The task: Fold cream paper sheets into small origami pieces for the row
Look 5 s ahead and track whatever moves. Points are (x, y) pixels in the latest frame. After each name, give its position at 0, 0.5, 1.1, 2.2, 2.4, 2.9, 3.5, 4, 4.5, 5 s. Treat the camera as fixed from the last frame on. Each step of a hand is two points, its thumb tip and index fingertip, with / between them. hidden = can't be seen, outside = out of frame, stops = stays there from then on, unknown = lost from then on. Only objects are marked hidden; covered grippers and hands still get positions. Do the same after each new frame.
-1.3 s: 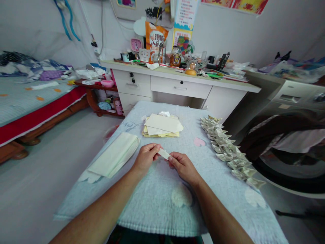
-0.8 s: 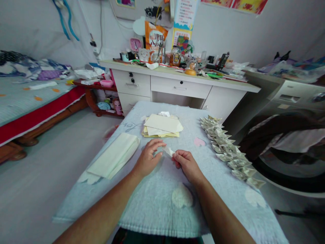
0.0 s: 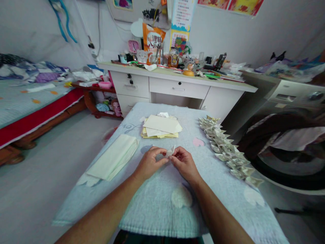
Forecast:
left hand: (168, 159)/(168, 154) (168, 159)/(170, 156) (169, 159)/(171, 156) (167, 158)/(167, 156) (167, 157)/(167, 155) (168, 157)/(168, 155) (169, 159)/(168, 156) (169, 158)/(172, 154) (165, 152)/(167, 149) (164, 150)/(164, 148)

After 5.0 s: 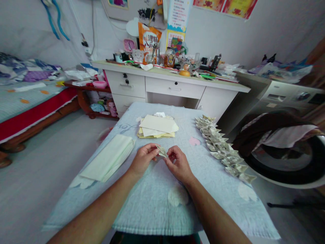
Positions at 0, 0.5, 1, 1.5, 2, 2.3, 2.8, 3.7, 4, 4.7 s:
small cream origami piece: (162, 152) (169, 145) (221, 135) (218, 136) hidden hidden hidden hidden hidden hidden
cream paper sheet with handwriting: hidden hidden hidden hidden hidden (152, 131) (150, 131) (141, 129) (146, 121) (163, 149)
left hand: (160, 150)/(161, 147) (160, 150)/(161, 146) (160, 151)/(162, 149) (161, 152)/(163, 151) (160, 152)/(163, 151) (158, 149)/(159, 148) (153, 144)/(149, 134) (146, 146)/(132, 130) (145, 143)/(125, 130) (154, 150)/(153, 138)
right hand: (165, 160)/(168, 157) (177, 153)/(174, 154) (229, 136)/(225, 135) (227, 136)/(223, 136) (190, 139)/(186, 138) (162, 137)/(160, 134) (156, 136)/(153, 133) (160, 135)/(155, 133) (161, 130)/(158, 131) (180, 149)/(176, 140)

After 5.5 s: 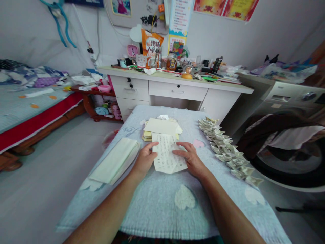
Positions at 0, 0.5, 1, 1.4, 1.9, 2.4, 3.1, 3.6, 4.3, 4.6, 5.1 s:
cream paper sheet with handwriting: (167, 153) (168, 154) (171, 155) (172, 155) (171, 156) (171, 156) (174, 156) (174, 159) (174, 165) stops
left hand: (159, 154)/(159, 143) (152, 144)/(158, 144) (167, 163)/(164, 146) (169, 164)/(161, 141) (165, 162)/(163, 149) (166, 158)/(167, 151) (166, 152)/(166, 152) (165, 152)/(165, 155) (166, 155)/(164, 159) stops
right hand: (179, 158)/(172, 153) (180, 157)/(176, 158) (181, 155)/(180, 153) (182, 155)/(182, 144) (181, 156)/(181, 145) (181, 156)/(181, 143) (183, 152)/(186, 153) (182, 154)/(184, 155) (179, 157)/(180, 159) (178, 157)/(181, 160) (178, 159)/(178, 160)

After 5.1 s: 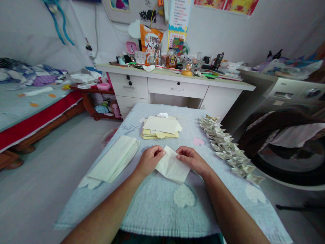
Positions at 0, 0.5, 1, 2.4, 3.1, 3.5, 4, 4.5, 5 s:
cream paper sheet with handwriting: (173, 165) (173, 165) (173, 164) (176, 172) (175, 165) stops
left hand: (165, 152)/(164, 156) (166, 152)/(164, 155) (167, 153)/(163, 156) (168, 155)/(166, 159) (166, 155)/(166, 148) (166, 157)/(168, 157) (168, 168)/(169, 158) (170, 184)/(171, 158) (170, 152)/(171, 152)

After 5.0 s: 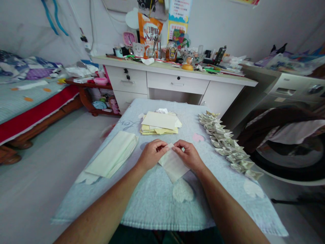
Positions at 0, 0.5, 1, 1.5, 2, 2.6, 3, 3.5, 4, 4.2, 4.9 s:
cream paper sheet with handwriting: (174, 163) (169, 152) (170, 154) (165, 154) (169, 155) (167, 155) (171, 156) (172, 147) (167, 143) (169, 146) (168, 149)
left hand: (169, 148)/(170, 148) (161, 140)/(160, 143) (159, 149)/(159, 151) (160, 151)/(162, 151) (160, 164)/(164, 150) (161, 165)/(163, 141) (165, 159)/(159, 133) (166, 149)/(165, 149) (162, 146)/(162, 141) (165, 149)/(164, 143) (158, 160)/(164, 154)
right hand: (173, 148)/(173, 151) (179, 147)/(181, 147) (179, 148)/(178, 143) (166, 160)/(169, 153) (175, 165)/(181, 141) (171, 156)/(172, 141) (176, 152)/(176, 151) (179, 144)/(180, 144) (179, 162)/(170, 147) (175, 163)/(169, 157) (173, 164)/(173, 165)

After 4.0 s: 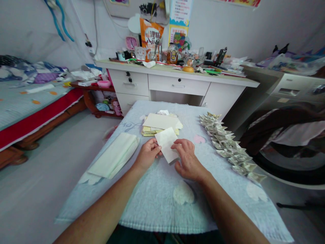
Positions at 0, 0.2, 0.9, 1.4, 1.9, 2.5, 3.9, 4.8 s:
cream paper sheet with handwriting: (168, 144) (170, 147) (169, 151) stops
left hand: (163, 147)/(163, 142) (165, 150)/(165, 145) (159, 161)/(165, 156) (163, 158)/(164, 159) (162, 157)/(163, 159) (162, 158)/(163, 158) (159, 155)/(163, 156) (164, 157)/(163, 157)
right hand: (179, 163)/(171, 149) (176, 164)/(170, 159) (174, 165)/(174, 166) (174, 157)/(176, 162) (175, 158)/(178, 161) (175, 157)/(177, 161) (175, 156)/(178, 160) (175, 157)/(172, 158)

